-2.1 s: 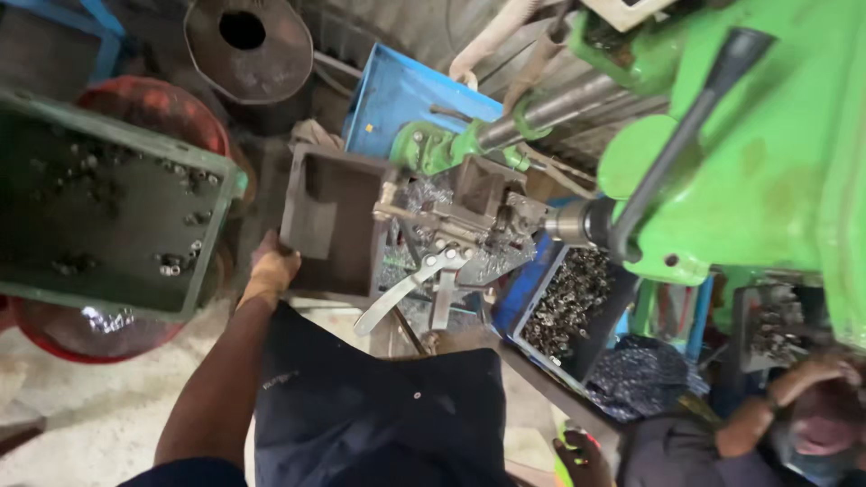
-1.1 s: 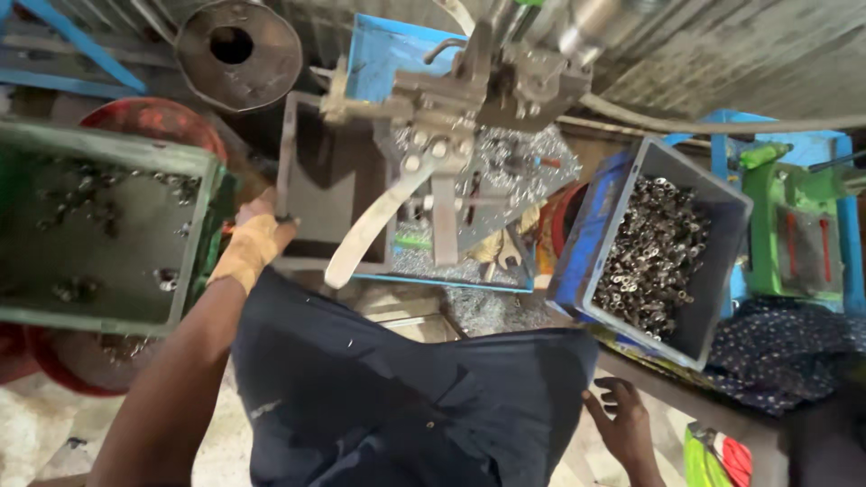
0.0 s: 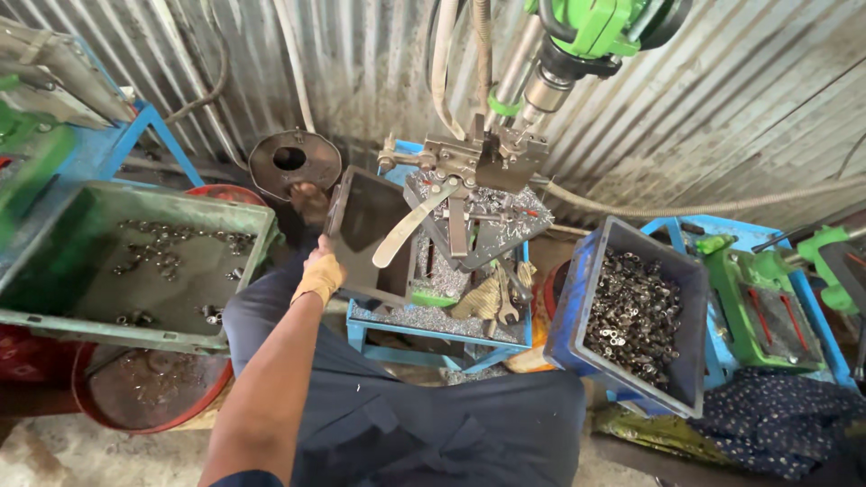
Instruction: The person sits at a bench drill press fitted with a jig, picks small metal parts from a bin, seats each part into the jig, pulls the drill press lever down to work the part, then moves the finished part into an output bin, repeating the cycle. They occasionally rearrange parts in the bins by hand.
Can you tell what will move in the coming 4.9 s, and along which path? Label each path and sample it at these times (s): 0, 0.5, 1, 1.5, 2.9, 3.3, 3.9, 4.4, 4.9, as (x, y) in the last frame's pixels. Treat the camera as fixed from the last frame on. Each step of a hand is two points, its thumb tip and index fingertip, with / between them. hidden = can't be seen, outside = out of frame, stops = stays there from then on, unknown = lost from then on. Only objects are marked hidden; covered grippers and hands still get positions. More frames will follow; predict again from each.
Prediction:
grey plastic bin: (372, 237) (365, 222) (376, 237) (365, 253) (383, 249) (362, 239) (366, 243) (369, 252) (368, 231)
small black metal fitting: hidden hidden hidden hidden (344, 338) hidden hidden hidden (313, 292)
left hand: (346, 262)/(328, 231) (346, 269)/(322, 232) (362, 276)/(352, 243) (362, 291)/(327, 248) (365, 337)/(353, 319) (321, 313)/(311, 285) (329, 321)/(318, 304) (323, 316)/(306, 288) (325, 292)/(317, 272)
right hand: (585, 475)/(603, 467) outside outside outside (440, 306)/(444, 309) (397, 327)/(400, 325) (407, 315)/(411, 319) (393, 318)/(395, 325) (398, 304)/(400, 314)

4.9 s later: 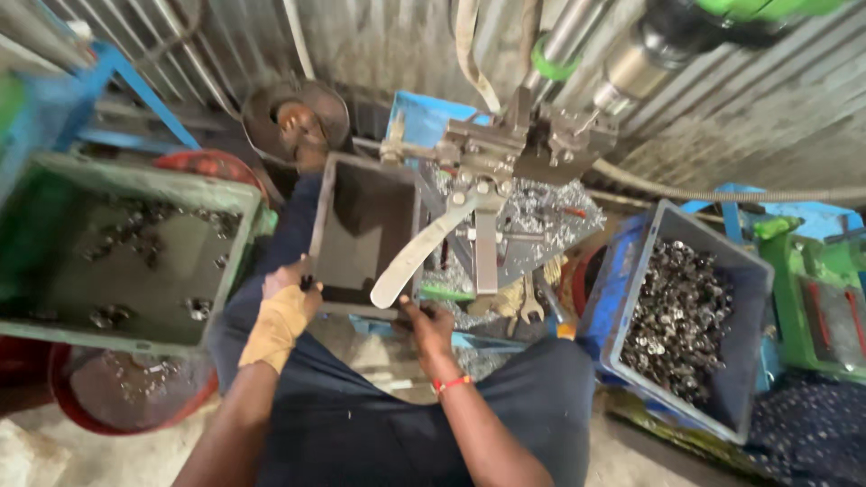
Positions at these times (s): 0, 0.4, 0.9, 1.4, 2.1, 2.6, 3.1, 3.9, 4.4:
grey plastic bin: (367, 235) (405, 228) stops
silver jig clamp lever: (421, 250) (421, 250) (421, 250) (421, 250) (421, 250) (421, 250) (432, 230) (433, 232) (427, 227)
left hand: (321, 283)/(312, 259) (290, 296)/(267, 277) (269, 274)/(247, 259) (223, 310)/(205, 294) (280, 281)/(271, 265) (253, 251)/(247, 230) (439, 260)/(428, 215) stops
right hand: (404, 298)/(406, 307) (488, 394)/(486, 377) (621, 341)/(626, 337) (580, 475)/(583, 480) (638, 322)/(669, 298) (606, 324)/(638, 304) (609, 320)/(635, 302) (614, 339)/(623, 319) (683, 323)/(691, 316)

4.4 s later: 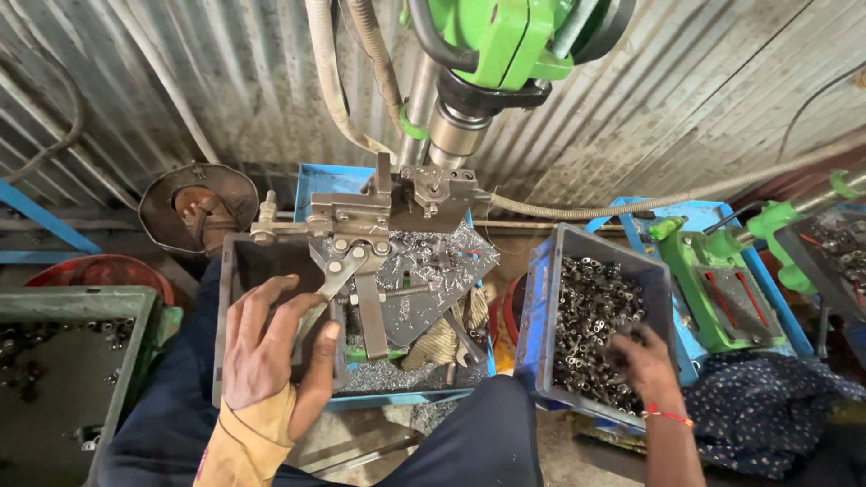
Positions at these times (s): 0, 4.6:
silver jig clamp lever: (314, 304) (303, 327)
left hand: (331, 331)/(317, 298) (431, 443)/(426, 424)
right hand: (612, 335)/(618, 327) outside

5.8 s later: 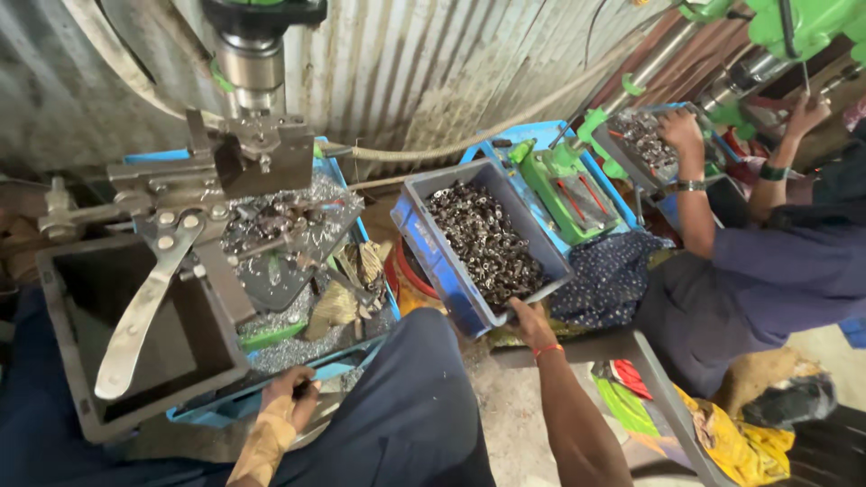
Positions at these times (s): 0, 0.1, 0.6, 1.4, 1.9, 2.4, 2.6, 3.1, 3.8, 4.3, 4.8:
silver jig clamp lever: (141, 315) (141, 315) (141, 315) (141, 315) (141, 315) (141, 315) (141, 315) (141, 315) (144, 280) (107, 233) (109, 235)
small dark metal part: hidden hidden hidden hidden hidden (402, 258) (354, 222) (323, 183) (259, 178) (265, 163) (265, 163)
small black metal fitting: (300, 388) (301, 388) (284, 403) (293, 389) (293, 387) (299, 385) (300, 384) hidden hidden hidden hidden
left hand: (318, 382)/(313, 370) (318, 384)/(314, 374) (300, 397)/(294, 387) (306, 388)/(300, 376) (307, 382)/(300, 375) (311, 387)/(309, 376) (311, 385)/(307, 376) (318, 370)/(310, 358) (195, 295)/(145, 268) (116, 195)/(85, 197) (110, 190)/(76, 193)
right hand: (509, 294)/(515, 284) (512, 296)/(520, 283) (387, 314)/(378, 288) (373, 318)/(365, 295) (382, 307)/(374, 294) (395, 270)/(398, 262) (349, 237)/(352, 216) (334, 186)/(327, 176) (290, 176)/(284, 175) outside/(373, 1) unknown

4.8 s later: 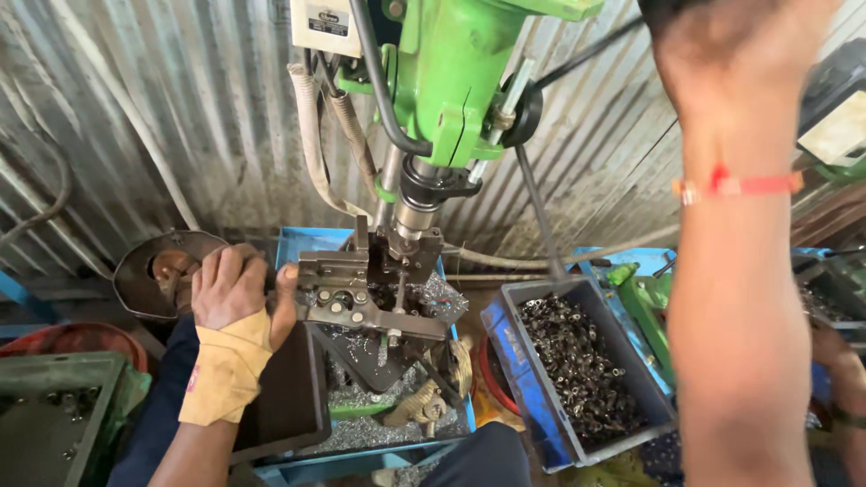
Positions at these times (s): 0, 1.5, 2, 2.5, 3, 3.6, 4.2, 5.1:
grey plastic bin: (275, 386) (275, 386) (275, 386) (275, 386) (275, 386) (261, 369) (265, 397) (265, 397)
silver jig clamp lever: (281, 306) (272, 311) (272, 311) (286, 344) (283, 350) stops
black drill press feed handle: hidden (594, 148) (587, 158) (571, 79) stops
small dark metal part: (402, 262) (402, 262) (402, 262) (423, 291) (444, 321) hidden hidden hidden
left hand: (291, 270)/(269, 269) (289, 270)/(266, 267) (288, 270)/(266, 271) (284, 343)/(268, 335) (286, 355)/(269, 365) stops

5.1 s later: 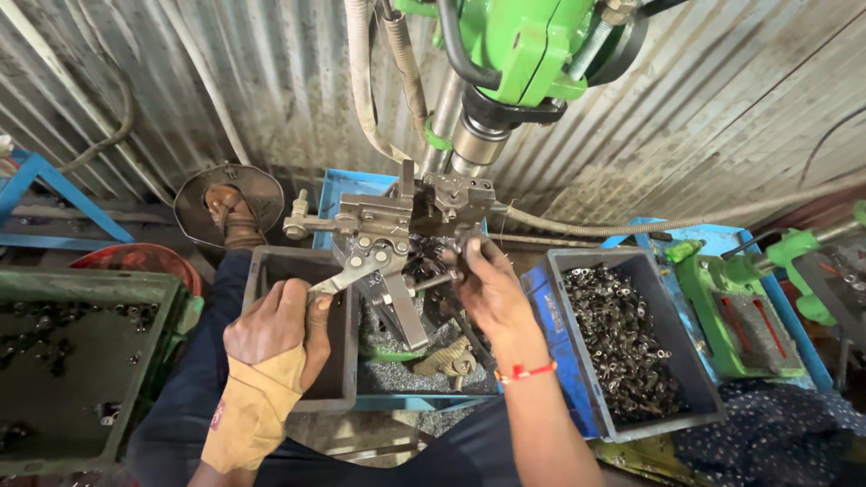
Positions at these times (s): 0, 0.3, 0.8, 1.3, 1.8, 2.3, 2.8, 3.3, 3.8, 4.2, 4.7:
silver jig clamp lever: (321, 291) (321, 291) (308, 260) (312, 246) (313, 247) (313, 246) (315, 246) (308, 262) (326, 292) stops
black drill press feed handle: (663, 5) (663, 5) (663, 5) outside (748, 51) (728, 72) (699, 85) (686, 32) outside hidden hidden
small dark metal part: (460, 246) (445, 238) (449, 214) (449, 214) (449, 214) (449, 214) (449, 214) (449, 214) (468, 263) (393, 358) hidden
left hand: (325, 296)/(304, 306) (325, 294)/(304, 305) (313, 243)/(304, 218) (317, 207)/(311, 208) (319, 208)/(311, 208) (319, 207)/(311, 207) (320, 208)/(311, 211) (307, 235)/(303, 207) (309, 299)/(304, 315) stops
right hand: (474, 243)/(466, 233) (459, 238)/(455, 231) (552, 172)/(543, 174) outside outside outside/(855, 142) outside/(836, 169) (686, 217)/(680, 196) (474, 240)/(462, 247) (388, 355)/(391, 355) (472, 275)/(468, 268)

